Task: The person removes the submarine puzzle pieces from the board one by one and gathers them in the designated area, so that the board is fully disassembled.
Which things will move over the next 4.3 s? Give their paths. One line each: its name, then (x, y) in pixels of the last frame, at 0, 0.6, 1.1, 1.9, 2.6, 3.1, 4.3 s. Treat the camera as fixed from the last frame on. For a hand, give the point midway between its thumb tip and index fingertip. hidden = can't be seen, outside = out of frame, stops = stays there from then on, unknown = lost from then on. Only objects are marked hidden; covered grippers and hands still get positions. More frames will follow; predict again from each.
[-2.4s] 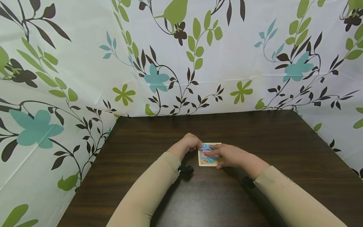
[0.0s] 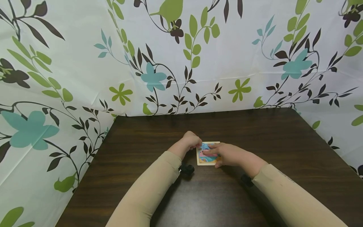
light blue corner puzzle piece: (203, 146) (203, 146) (203, 146) (203, 146) (203, 145) (201, 136) (161, 144)
left hand: (199, 146) (200, 146) (199, 147) (199, 146) (202, 149) (199, 140) (156, 143)

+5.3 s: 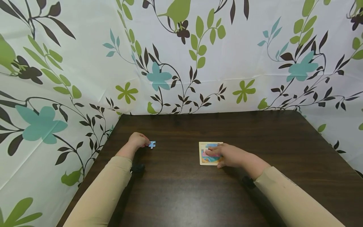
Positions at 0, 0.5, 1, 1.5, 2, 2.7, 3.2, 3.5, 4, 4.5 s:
left hand: (146, 145) (146, 144) (174, 138) (201, 144) (205, 146) (205, 143) (206, 141) (206, 145) (208, 147) (209, 145)

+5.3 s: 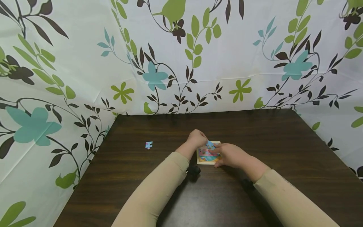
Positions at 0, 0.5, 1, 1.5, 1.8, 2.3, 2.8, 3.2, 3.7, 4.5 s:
light blue edge puzzle piece with tabs: (209, 144) (205, 142) (197, 140) (187, 140) (180, 141) (168, 141) (162, 142) stops
left hand: (206, 143) (201, 142) (193, 139) (183, 139) (176, 140) (164, 141) (157, 141) (158, 142) (159, 143) (164, 139)

